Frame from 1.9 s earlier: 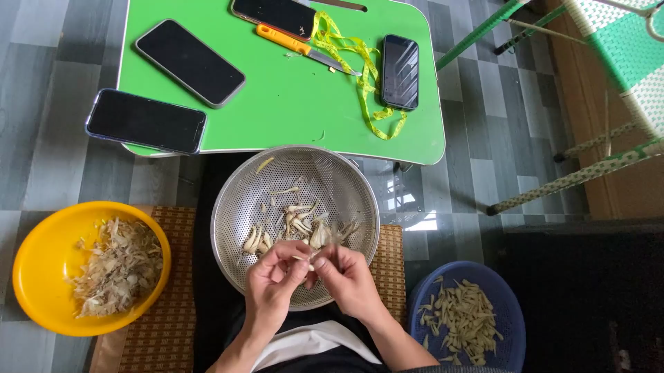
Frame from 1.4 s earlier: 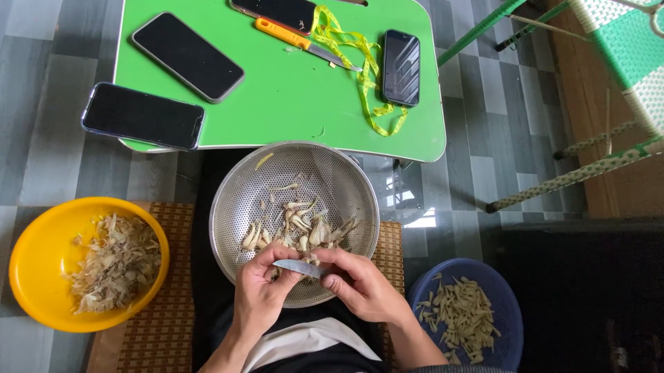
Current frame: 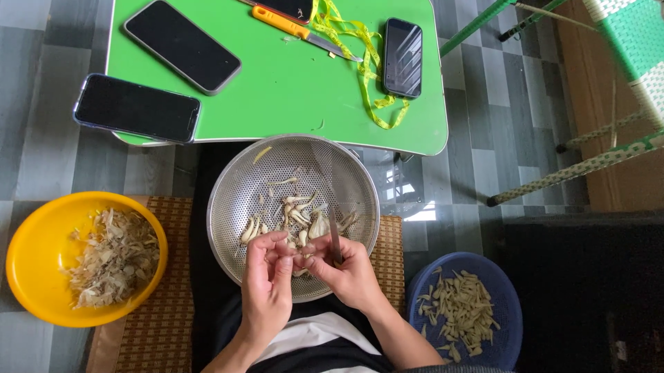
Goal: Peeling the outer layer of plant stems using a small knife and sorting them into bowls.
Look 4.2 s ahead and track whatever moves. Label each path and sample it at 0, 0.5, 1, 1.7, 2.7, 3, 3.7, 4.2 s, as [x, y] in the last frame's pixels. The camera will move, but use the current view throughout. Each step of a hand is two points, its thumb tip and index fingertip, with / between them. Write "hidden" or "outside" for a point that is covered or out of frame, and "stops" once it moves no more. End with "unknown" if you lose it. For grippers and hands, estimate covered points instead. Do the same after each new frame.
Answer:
small knife with yellow handle: [336, 249] [347, 247] [348, 253] [343, 263] [337, 260] [334, 262] [337, 257] [346, 251]
thin pale plant stem with small bulb: [298, 257] [311, 258] [309, 257] [303, 265] [301, 268] [304, 271] [302, 264] [318, 256]
left hand: [290, 257]/[288, 239] [310, 265]/[307, 263] [309, 266]/[308, 264] [306, 269]/[305, 269] [304, 274]/[301, 275] [304, 278]/[303, 276] [296, 266]/[293, 273] [288, 255]/[293, 263]
right hand: [303, 261]/[304, 252] [319, 252]/[318, 252] [315, 262]/[314, 256] [310, 266]/[314, 270] [307, 269]/[312, 268] [310, 269]/[307, 269] [306, 267]/[307, 261] [321, 254]/[318, 253]

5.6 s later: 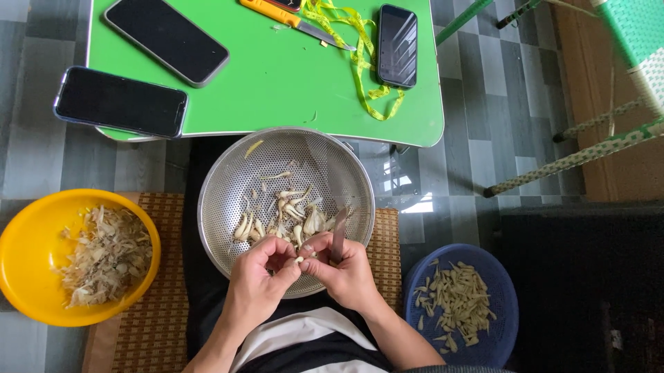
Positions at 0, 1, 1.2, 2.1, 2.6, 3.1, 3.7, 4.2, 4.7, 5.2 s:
small knife with yellow handle: [337, 252] [338, 248] [338, 252] [344, 248] [342, 253] [344, 247] [422, 292] [495, 236] [364, 172] [416, 195]
thin pale plant stem with small bulb: [300, 259] [306, 255] [301, 256] [307, 252] [302, 251] [313, 246] hidden hidden hidden hidden
left hand: [300, 263]/[294, 265] [310, 265]/[303, 273] [303, 265]/[294, 277] [292, 259]/[300, 256] [295, 249]/[291, 257] [284, 247]/[280, 227] [275, 219]/[291, 198] [222, 233]/[214, 221] [241, 232]/[225, 232] [283, 216]/[287, 211]
right hand: [301, 263]/[304, 254] [312, 250]/[311, 251] [312, 257]/[305, 255] [319, 242]/[315, 245] [314, 247]/[312, 247] [325, 240]/[319, 242] [458, 321]/[449, 318] [512, 253]/[494, 253] [366, 183]/[369, 183] [415, 212]/[416, 213]

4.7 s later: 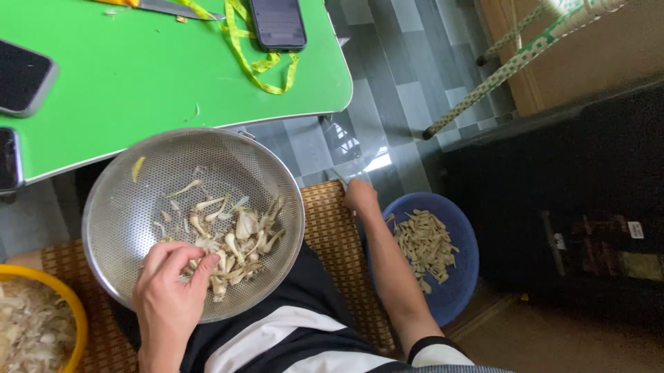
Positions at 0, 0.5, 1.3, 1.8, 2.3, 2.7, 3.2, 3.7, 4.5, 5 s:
small knife with yellow handle: [348, 189] [400, 208] [366, 237] [324, 272] [300, 265] [287, 278] [290, 278] [281, 270] [291, 279] [291, 277]
pale plant stem with white bulb: hidden [247, 233] [279, 269] [297, 261] [271, 255] [282, 266] stops
left hand: [218, 260]/[203, 261] [257, 243]/[261, 237] [286, 266]/[285, 264] [267, 261]/[265, 242] [273, 270]/[279, 258] [277, 275]/[278, 274] stops
right hand: [350, 200]/[353, 199] [400, 224]/[402, 225] [371, 280]/[366, 262] [302, 265]/[296, 271] [308, 274]/[285, 271] [293, 284]/[277, 258] [291, 282]/[279, 269] [293, 275]/[284, 266] [299, 283]/[282, 267] [298, 282]/[284, 269]

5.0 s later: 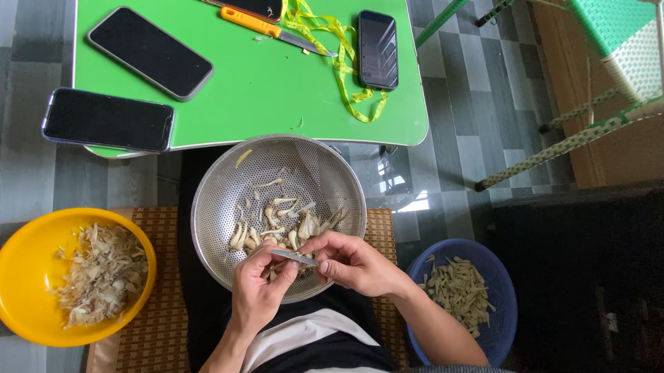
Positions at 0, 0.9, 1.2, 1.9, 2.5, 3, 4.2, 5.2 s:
small knife with yellow handle: [310, 262] [318, 235] [329, 243] [335, 248] [324, 299] [315, 338] [323, 268] [307, 266]
pale plant stem with white bulb: [304, 255] [296, 253] [298, 254] [302, 258] [304, 305] hidden [308, 268] hidden
left hand: [297, 263]/[297, 264] [300, 259]/[292, 256] [302, 260]/[295, 263] [295, 258]/[297, 262] [308, 309]/[302, 311] unknown
right hand: [318, 266]/[302, 255] [321, 239]/[318, 233] [310, 256]/[302, 230] [306, 256]/[302, 255] [309, 305]/[312, 310] [292, 347]/[302, 352] [306, 255]/[306, 263] [311, 271]/[296, 258]

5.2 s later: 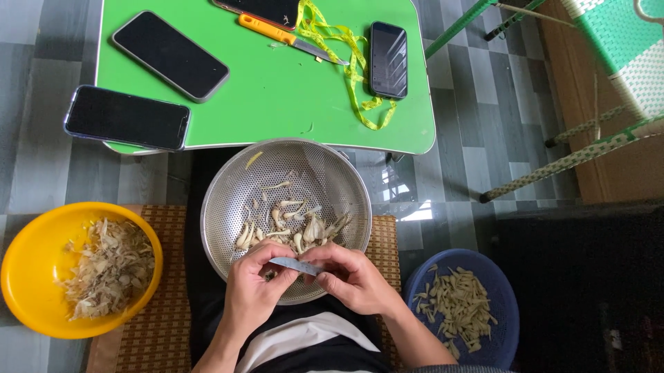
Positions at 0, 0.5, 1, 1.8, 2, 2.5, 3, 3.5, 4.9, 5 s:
small knife with yellow handle: [313, 270] [302, 264] [332, 234] [481, 278] hidden hidden hidden [316, 271] stops
pale plant stem with white bulb: hidden hidden [293, 258] [466, 297] hidden hidden hidden hidden hidden hidden
plant stem with plump bulb and papery skin: hidden hidden hidden hidden hidden [313, 240] [307, 257] [296, 253] stops
left hand: [301, 265]/[296, 267] [308, 270]/[307, 268] [286, 252]/[286, 250] [279, 220]/[287, 204] [300, 224]/[302, 207] [319, 254]/[319, 250] [299, 255]/[303, 252] [292, 263]/[282, 263] [290, 264]/[279, 269] [290, 264]/[279, 269]
right hand: [317, 276]/[303, 262] [312, 267]/[309, 263] [329, 247]/[333, 208] [474, 288]/[465, 282] [442, 272]/[435, 264] [337, 263]/[333, 248] [321, 251]/[325, 247] [322, 278]/[307, 243] [314, 281]/[302, 247] [314, 282]/[302, 248]

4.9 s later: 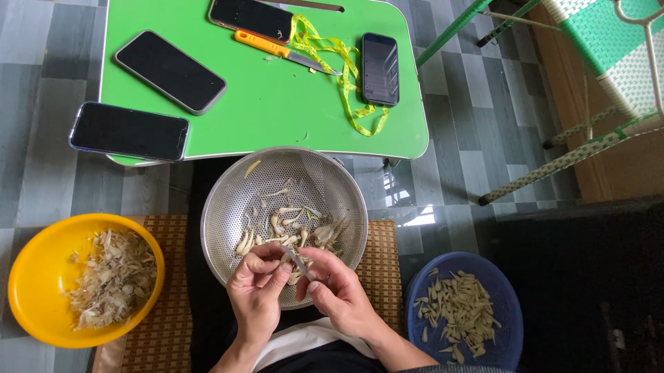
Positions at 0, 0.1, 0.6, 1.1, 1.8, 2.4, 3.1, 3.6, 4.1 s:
small knife with yellow handle: [307, 274] [307, 273] [306, 263] [308, 272] [310, 266] [313, 277] [303, 265] [315, 255] [326, 246]
plant stem with plump bulb and papery skin: [288, 258] [288, 258] [293, 260] [287, 257] [296, 271] [295, 267] [294, 266] [273, 254] [294, 257]
left hand: [288, 268]/[277, 273] [287, 269]/[277, 274] [293, 270]/[284, 275] [283, 263]/[276, 263] [294, 278]/[283, 284] [290, 274]/[280, 276] [292, 269]/[281, 269] [272, 261]/[265, 261] [289, 266]/[287, 262]
right hand: [310, 284]/[299, 252] [310, 284]/[298, 252] [311, 277]/[304, 258] [317, 280]/[302, 247] [317, 274]/[302, 253] [319, 283]/[303, 265] [313, 274]/[310, 271] [324, 250]/[314, 227] [301, 262]/[298, 240]

